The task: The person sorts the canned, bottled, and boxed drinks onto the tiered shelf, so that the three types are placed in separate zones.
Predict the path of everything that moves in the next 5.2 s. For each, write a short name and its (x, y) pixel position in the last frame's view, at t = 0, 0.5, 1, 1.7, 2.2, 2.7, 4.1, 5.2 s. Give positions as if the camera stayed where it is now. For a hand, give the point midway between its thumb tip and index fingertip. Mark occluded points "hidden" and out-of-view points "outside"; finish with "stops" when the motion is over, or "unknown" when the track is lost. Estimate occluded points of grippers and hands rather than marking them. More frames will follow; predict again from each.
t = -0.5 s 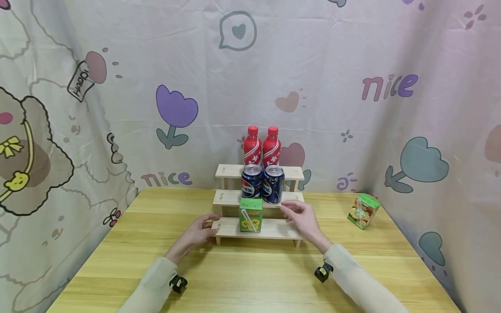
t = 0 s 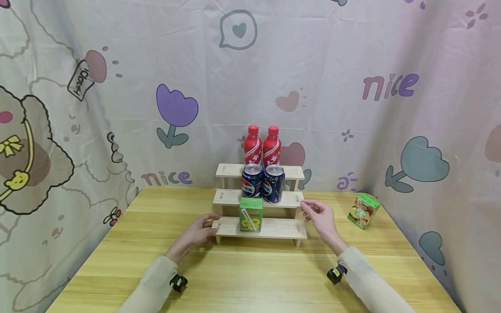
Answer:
green juice box with orange fruit picture: (364, 210) (364, 210) (364, 210) (364, 210) (364, 211) (363, 211) (343, 209) (329, 211)
right hand: (298, 204) (315, 205) (336, 205) (368, 206) (374, 207) (370, 205) (351, 203) (339, 204)

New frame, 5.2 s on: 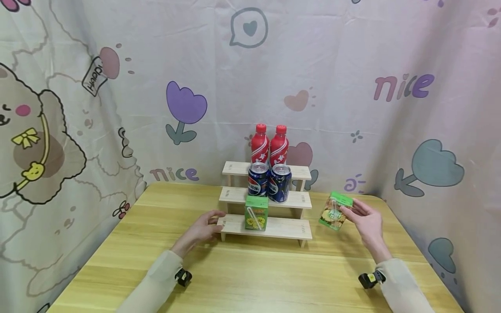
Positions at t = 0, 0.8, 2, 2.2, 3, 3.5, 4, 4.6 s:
green juice box with orange fruit picture: (336, 212) (325, 214) (302, 216) (297, 217) (286, 216) (281, 215) stops
right hand: (346, 205) (334, 206) (307, 207) (302, 207) (289, 207) (283, 207) stops

